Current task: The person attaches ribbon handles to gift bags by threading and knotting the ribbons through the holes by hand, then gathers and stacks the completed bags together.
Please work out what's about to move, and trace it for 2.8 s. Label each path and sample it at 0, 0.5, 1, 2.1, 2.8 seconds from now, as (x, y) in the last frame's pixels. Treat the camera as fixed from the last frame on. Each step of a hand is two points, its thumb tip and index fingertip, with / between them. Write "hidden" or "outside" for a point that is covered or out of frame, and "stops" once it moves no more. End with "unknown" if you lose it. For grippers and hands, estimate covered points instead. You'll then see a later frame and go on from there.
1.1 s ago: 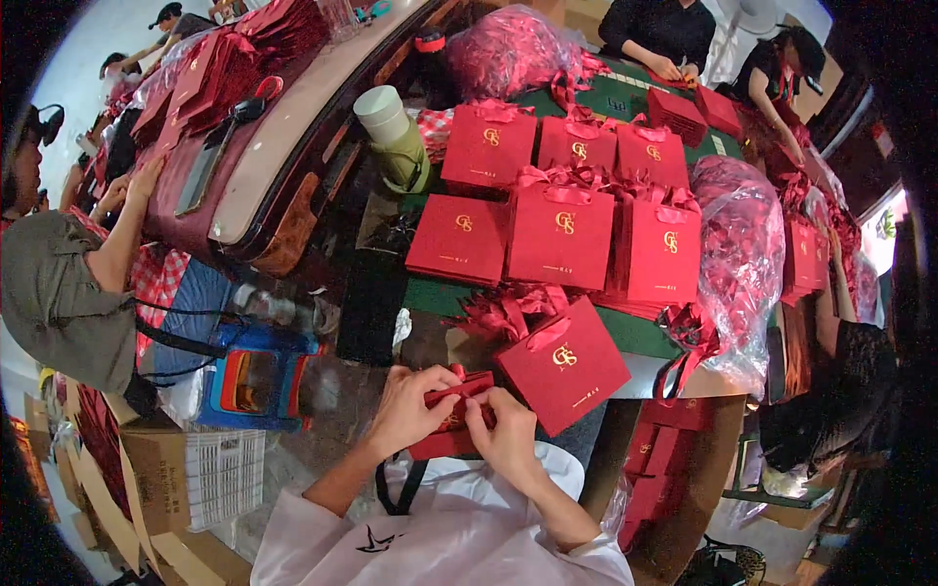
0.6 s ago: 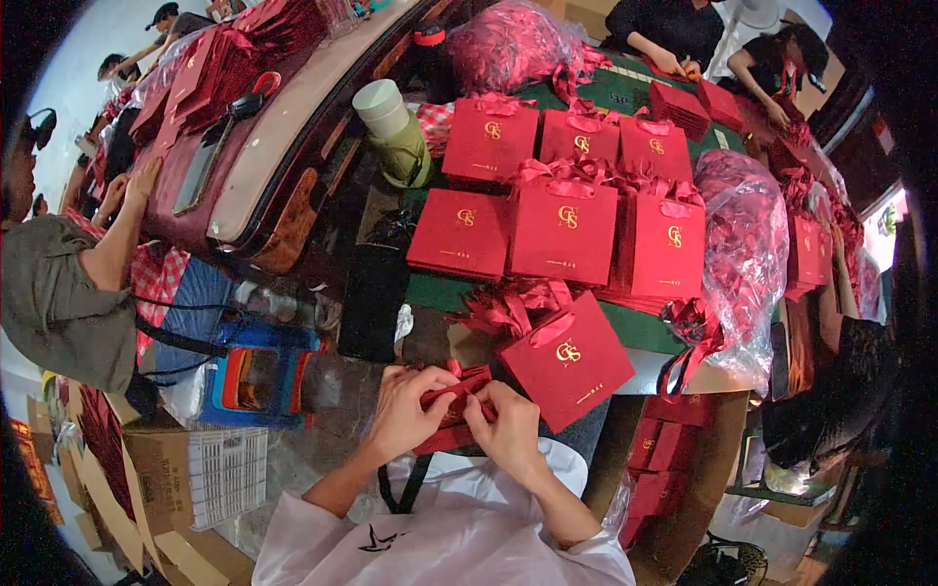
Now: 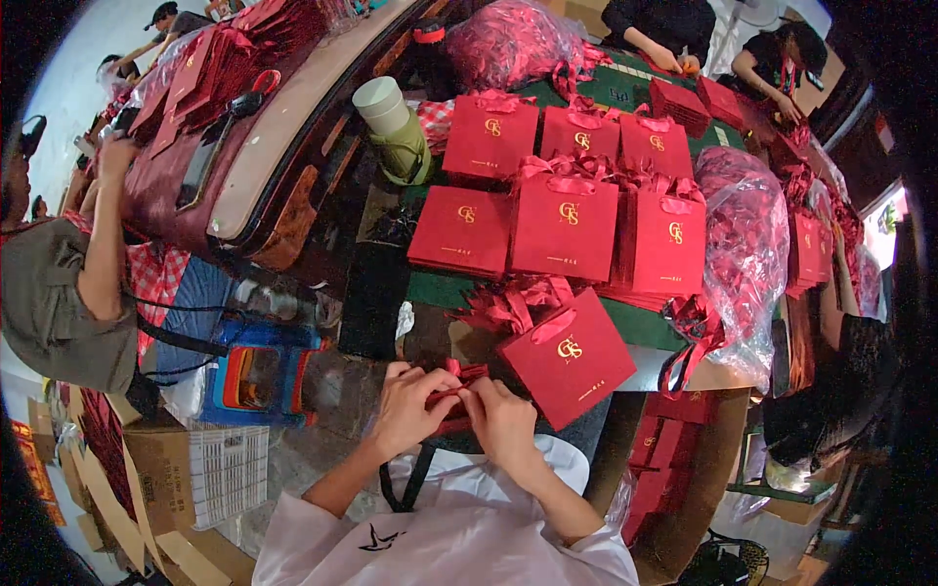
red paper gift bag: (454, 406) (446, 399) (441, 436) (428, 410) (452, 414)
red ribbon handle: (457, 381) (486, 444) (459, 425) (468, 444) (461, 387)
left hand: (453, 398)/(453, 386) (448, 411)/(446, 406) (450, 431)/(438, 421) (433, 384)/(421, 374) (443, 412)/(436, 390)
right hand: (463, 395)/(477, 396) (467, 401)/(470, 397) (475, 368)/(472, 364) (493, 449)/(491, 433) (482, 403)/(484, 398)

